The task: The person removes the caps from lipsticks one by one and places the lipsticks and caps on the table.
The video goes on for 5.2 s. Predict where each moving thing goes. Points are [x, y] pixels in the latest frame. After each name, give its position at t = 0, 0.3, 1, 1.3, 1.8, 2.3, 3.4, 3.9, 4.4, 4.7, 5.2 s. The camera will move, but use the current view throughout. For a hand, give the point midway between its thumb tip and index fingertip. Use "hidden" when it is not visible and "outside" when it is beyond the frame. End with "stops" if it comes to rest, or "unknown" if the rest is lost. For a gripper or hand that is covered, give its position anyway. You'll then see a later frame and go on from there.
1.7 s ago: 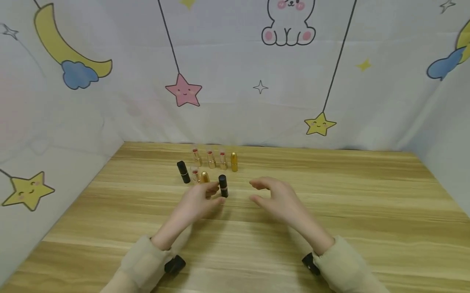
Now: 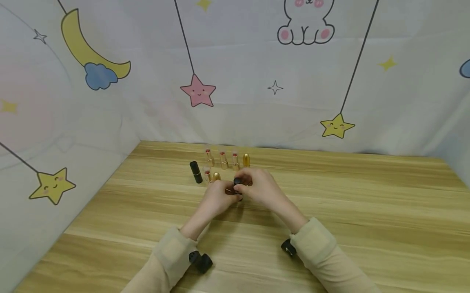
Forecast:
black lipstick base with pink bullet: [239, 196] [240, 196] [240, 196] [240, 196] [239, 196] [240, 196] [252, 190] [264, 185] [275, 181] [284, 177] [301, 173]
black lipstick cap: [238, 183] [237, 183] [237, 182] [237, 182] [237, 181] [238, 180] [276, 176] [294, 178] [309, 177] [316, 176] [322, 173]
left hand: [237, 192] [237, 192] [237, 193] [237, 193] [237, 194] [237, 194] [250, 191] [263, 185] [274, 181] [282, 179] [300, 175]
right hand: [230, 182] [230, 182] [230, 182] [231, 181] [230, 180] [231, 178] [268, 174] [286, 175] [303, 174] [308, 172] [315, 171]

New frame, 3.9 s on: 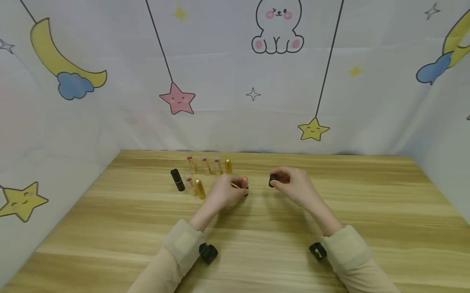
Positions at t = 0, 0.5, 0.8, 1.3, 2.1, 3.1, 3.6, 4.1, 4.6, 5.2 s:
black lipstick base with pink bullet: [245, 188] [256, 184] [265, 180] [281, 175] [288, 175] stops
black lipstick cap: [273, 180] [288, 178] [294, 177] [300, 174] [304, 178] stops
left hand: [245, 189] [255, 184] [263, 181] [280, 177] [286, 176] [285, 180] [286, 179] [282, 177] [277, 183] [267, 196]
right hand: [266, 178] [282, 176] [287, 174] [293, 173] [297, 177] [296, 178] [296, 177] [299, 174] [301, 180] [282, 190]

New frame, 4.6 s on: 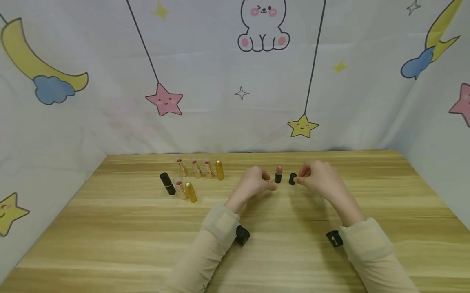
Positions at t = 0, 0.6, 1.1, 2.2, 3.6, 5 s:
left hand: [269, 182] [259, 196] [245, 201] [201, 207] [188, 198] [194, 199]
right hand: [292, 179] [274, 190] [260, 191] [216, 193] [184, 185] [187, 192]

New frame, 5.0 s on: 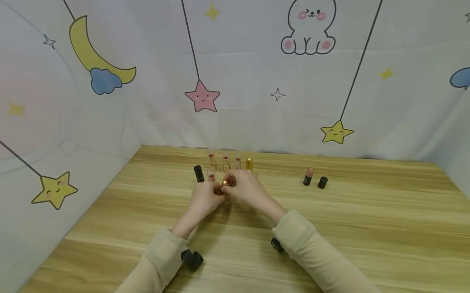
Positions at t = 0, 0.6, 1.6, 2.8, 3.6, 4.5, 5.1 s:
gold lipstick base: [225, 194] [227, 196] [229, 193] [239, 192] [249, 192] [272, 191] [286, 191]
gold bullet-shaped lipstick cap: [225, 184] [225, 184] [229, 181] [247, 178] [264, 184] [295, 189] [310, 191]
left hand: [225, 194] [225, 196] [226, 198] [235, 198] [245, 198] [267, 197] [281, 196]
right hand: [220, 186] [220, 185] [223, 183] [240, 180] [257, 186] [289, 190] [303, 190]

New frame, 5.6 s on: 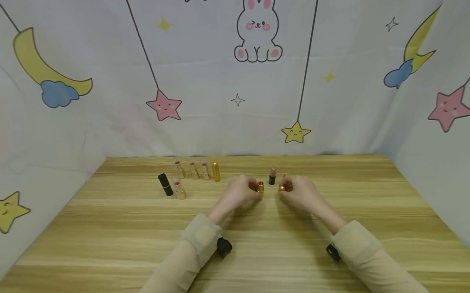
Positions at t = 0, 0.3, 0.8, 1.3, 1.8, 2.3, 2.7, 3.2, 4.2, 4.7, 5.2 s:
gold lipstick base: [261, 189] [267, 187] [271, 188] stops
left hand: [257, 194] [263, 192] [267, 190] [270, 191] [269, 191] [269, 191] [269, 191] [265, 189] [248, 196] [238, 199] [226, 202]
right hand: [275, 190] [278, 190] [281, 190] [282, 190] [282, 190] [283, 190] [283, 190] [286, 193] [274, 183] [255, 189] [235, 190]

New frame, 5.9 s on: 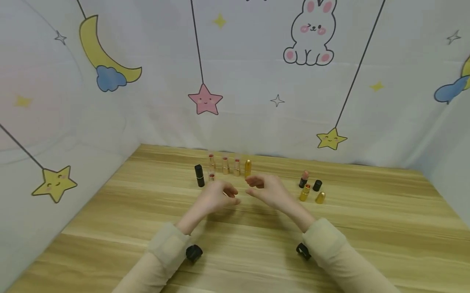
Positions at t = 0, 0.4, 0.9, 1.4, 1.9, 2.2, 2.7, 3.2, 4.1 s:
rose-gold lipstick with pink bullet: [212, 178] [212, 178] [212, 178] [212, 183] [213, 183] [213, 183] [215, 184] [216, 185] [224, 185]
clear lipstick cap: [211, 174] [211, 174] [211, 174] [211, 174] [212, 173] [212, 173] [213, 174] [215, 175] [227, 173]
left hand: [235, 196] [221, 192] [207, 189] [206, 185] [209, 186] [211, 187] [213, 188] [213, 189] [222, 189]
right hand: [242, 184] [229, 182] [218, 180] [211, 173] [206, 171] [206, 172] [207, 174] [209, 175] [222, 172]

